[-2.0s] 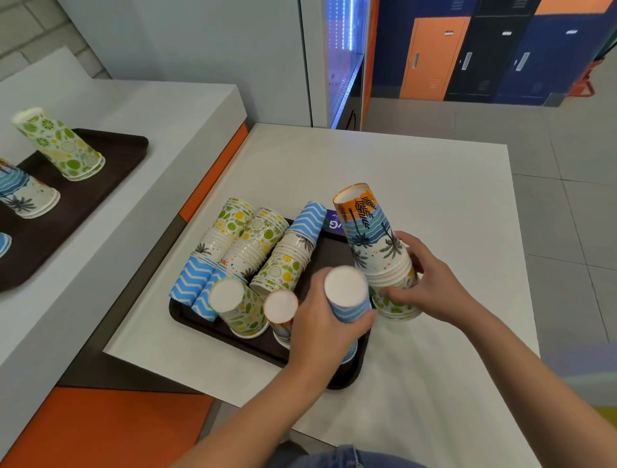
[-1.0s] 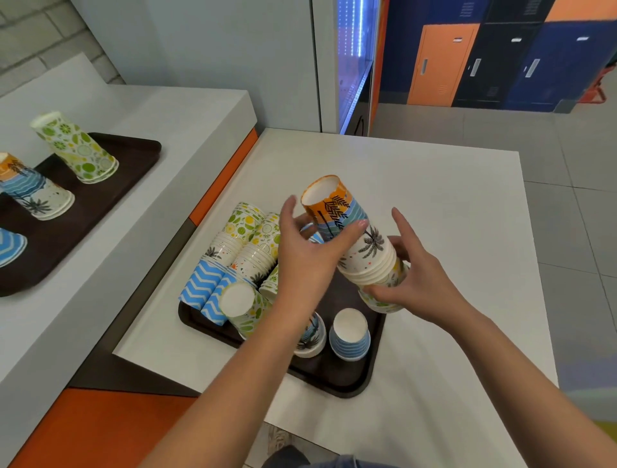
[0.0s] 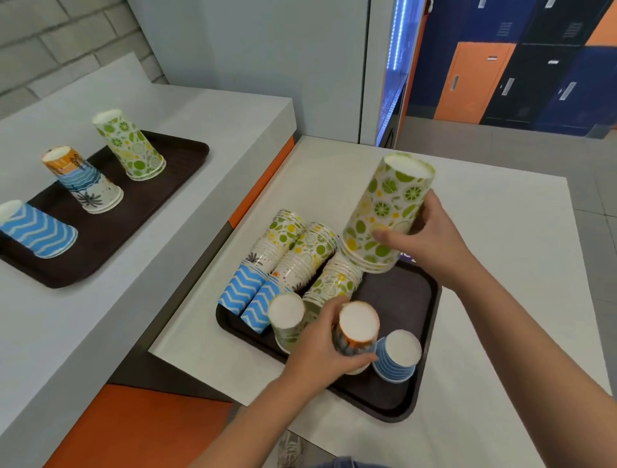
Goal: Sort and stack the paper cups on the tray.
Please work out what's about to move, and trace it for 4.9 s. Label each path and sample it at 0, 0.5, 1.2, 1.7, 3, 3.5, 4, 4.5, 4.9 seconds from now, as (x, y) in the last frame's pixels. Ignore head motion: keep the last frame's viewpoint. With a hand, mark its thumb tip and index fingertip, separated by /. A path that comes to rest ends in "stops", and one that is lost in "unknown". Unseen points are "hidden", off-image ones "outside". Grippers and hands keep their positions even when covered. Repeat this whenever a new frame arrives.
green citrus cup stack: (388, 212) (284, 282) (292, 323) stops
blue wave cup stack: (361, 240) (361, 240) (361, 240) (363, 236) (410, 332) (397, 350) stops
palm beach cup stack: (348, 265) (348, 265) (348, 265) (351, 260) (345, 172) (359, 170) (383, 207) (404, 206) (392, 264)
green citrus cup stack: (332, 288) (332, 288) (332, 288) (333, 293) (329, 238) (334, 247) (334, 270) (319, 257) (266, 244)
left hand: (381, 360)/(356, 305) (213, 300)/(225, 307) (341, 270)/(315, 271) (356, 289)/(327, 267) (339, 234)/(321, 187) (347, 243)/(331, 185) (346, 273)/(333, 197) (320, 274)/(321, 245) (281, 269)/(257, 228)
right hand: (373, 235)/(393, 194) (289, 307)/(276, 247) (368, 221)/(388, 220) (350, 227)/(370, 237) (396, 351)/(419, 312) (424, 315)/(441, 276) (369, 194)/(374, 195) (394, 183)/(398, 191) (368, 251)/(391, 236)

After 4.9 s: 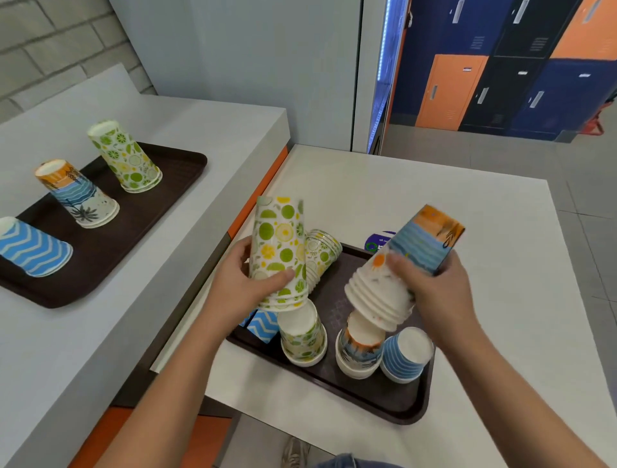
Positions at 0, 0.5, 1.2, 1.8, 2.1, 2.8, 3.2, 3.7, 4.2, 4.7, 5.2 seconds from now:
palm beach cup stack: (405, 267) (363, 328) stops
green citrus cup stack: (280, 253) (303, 314) (315, 323) stops
blue wave cup stack: (263, 325) (263, 325) (270, 310) (281, 298) (280, 260) (282, 196) (382, 232) (428, 323) (413, 337) stops
palm beach cup stack: (298, 277) (298, 277) (298, 277) (301, 276) (319, 251) (352, 233) (425, 239) (466, 248) (463, 241) (410, 225) (331, 216)
green citrus cup stack: (321, 251) (321, 251) (321, 251) (325, 240) (342, 245) (393, 263) (448, 300) (489, 316) (487, 313) (457, 282) (409, 252)
left hand: (299, 277)/(268, 238) (324, 344)/(291, 298) (277, 323)/(268, 296) (289, 313)/(268, 285) (286, 266)/(257, 238) (297, 187)/(281, 185) (417, 234)/(382, 214) (461, 340)/(414, 295) (479, 337)/(412, 282) (442, 213)/(392, 201) (347, 191)/(310, 187)
right hand: (384, 256)/(403, 241) (338, 361)/(358, 300) (385, 225)/(359, 232) (319, 277)/(289, 256) (326, 268)/(305, 232) (367, 268)/(371, 220) (429, 295)/(437, 238) (473, 311)/(490, 253) (469, 308)/(490, 246) (436, 292)/(461, 195) (410, 286)/(429, 197)

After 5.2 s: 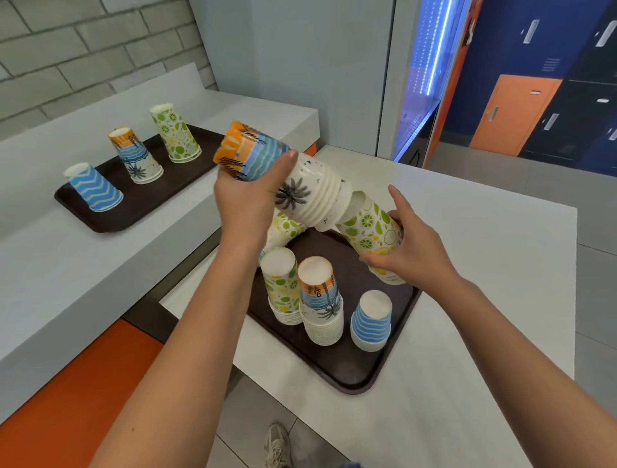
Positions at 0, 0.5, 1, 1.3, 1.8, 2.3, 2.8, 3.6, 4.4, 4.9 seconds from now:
palm beach cup stack: (283, 177) (320, 268) (324, 282) stops
green citrus cup stack: (372, 234) (375, 216) (302, 189) (278, 243) (278, 273) stops
blue wave cup stack: (245, 260) (245, 260) (245, 260) (245, 260) (245, 260) (252, 256) (235, 215) (254, 133) (388, 293) (375, 312)
palm beach cup stack: (267, 237) (267, 237) (267, 237) (267, 237) (267, 237) (271, 239) (272, 215) (328, 184) (430, 223) (423, 217)
green citrus cup stack: (284, 228) (284, 228) (286, 224) (287, 221) (289, 217) (300, 216) (306, 224) (373, 226) (444, 298) (439, 297)
left hand: (294, 157)/(269, 151) (350, 276)/(312, 240) (317, 276)/(282, 244) (213, 255)/(215, 252) (234, 244)/(228, 245) (257, 273)/(244, 247) (236, 216)/(219, 207) (273, 129)/(252, 122) (407, 312)/(374, 267) (419, 314)/(366, 254)
right hand: (360, 259)/(390, 184) (359, 231)/(383, 183) (292, 200)/(309, 168) (277, 255)/(269, 219) (269, 216)/(269, 201) (293, 238)/(255, 224) (277, 229)/(263, 201) (346, 222)/(342, 168) (427, 283)/(448, 229) (422, 280)/(443, 221)

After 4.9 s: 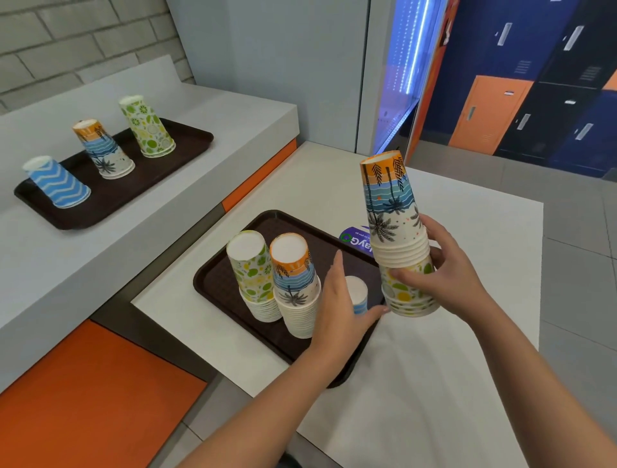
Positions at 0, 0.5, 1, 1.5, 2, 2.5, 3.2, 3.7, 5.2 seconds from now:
blue wave cup stack: (356, 296) (356, 296) (356, 296) (356, 296) (356, 296) (356, 296) (347, 305) (331, 315) (355, 272)
palm beach cup stack: (393, 209) (331, 167) (264, 152) (290, 245) (298, 261) (298, 261) (301, 254) (312, 229) (310, 229)
green citrus cup stack: (410, 289) (384, 249) (356, 215) (326, 152) (240, 204) (253, 259) (248, 262) stops
left hand: (390, 306)/(338, 248) (371, 174)/(318, 147) (295, 139)/(258, 134) (326, 266)/(279, 218) (322, 287)/(274, 239) (191, 244)/(184, 236) (322, 269)/(281, 224) (331, 246)/(288, 207) (341, 344)/(323, 303)
right hand: (392, 272)/(412, 214) (356, 241)/(379, 149) (344, 236)/(356, 147) (313, 162)/(337, 120) (241, 214)/(238, 171) (265, 271)/(236, 236) (339, 332)/(349, 280) (321, 335)/(331, 290) (332, 290)/(355, 258)

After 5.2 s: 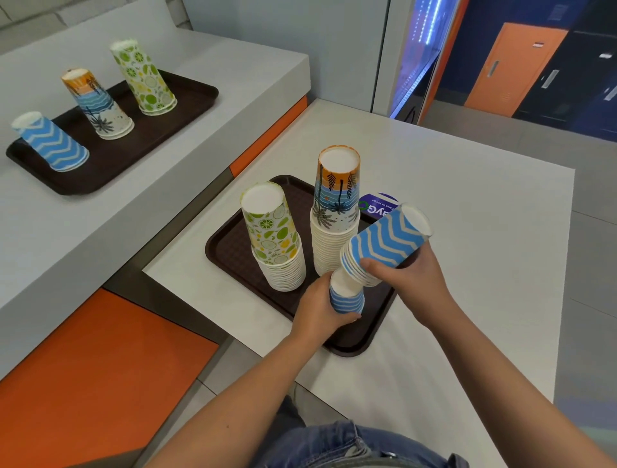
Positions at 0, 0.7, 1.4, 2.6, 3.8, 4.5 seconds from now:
blue wave cup stack: (346, 294) (301, 286) outside hidden hidden hidden
blue wave cup stack: (386, 244) (382, 226) (130, 90) (46, 123) (49, 135) (49, 135)
palm beach cup stack: (336, 198) (336, 198) (336, 198) hidden (336, 194) (348, 163)
green citrus cup stack: (273, 233) (273, 233) (273, 233) hidden (264, 187) (260, 154)
left hand: (363, 316)/(344, 274) (324, 299)/(290, 272) outside outside (289, 197)/(263, 145) (294, 199)/(282, 176)
right hand: (360, 263)/(383, 229) (356, 248)/(367, 214) (61, 94)/(105, 72) (10, 133)/(42, 87) (304, 200)/(342, 156) (314, 170)/(347, 139)

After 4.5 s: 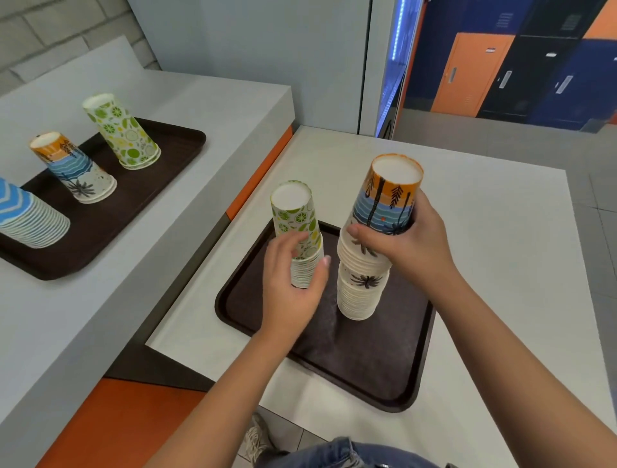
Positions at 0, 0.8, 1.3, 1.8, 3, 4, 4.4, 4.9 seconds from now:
palm beach cup stack: (362, 282) (366, 238) (344, 202) (183, 133) (55, 162) hidden hidden hidden
palm beach cup stack: (381, 212) (472, 183) (468, 181) (348, 108) (18, 94) (47, 140) stops
left hand: (325, 257)/(307, 233) (389, 255)/(359, 222) (371, 212)/(333, 188) (218, 132)/(186, 119) (89, 150)/(28, 155) (248, 193)/(249, 181) (306, 233)/(311, 221) (310, 273)/(314, 259)
right hand: (349, 227)/(377, 188) (465, 159)/(464, 159) (473, 149)/(464, 152) (342, 73)/(342, 78) outside/(25, 76) (263, 166)/(265, 151) (334, 279)/(360, 216) (340, 284)/(358, 236)

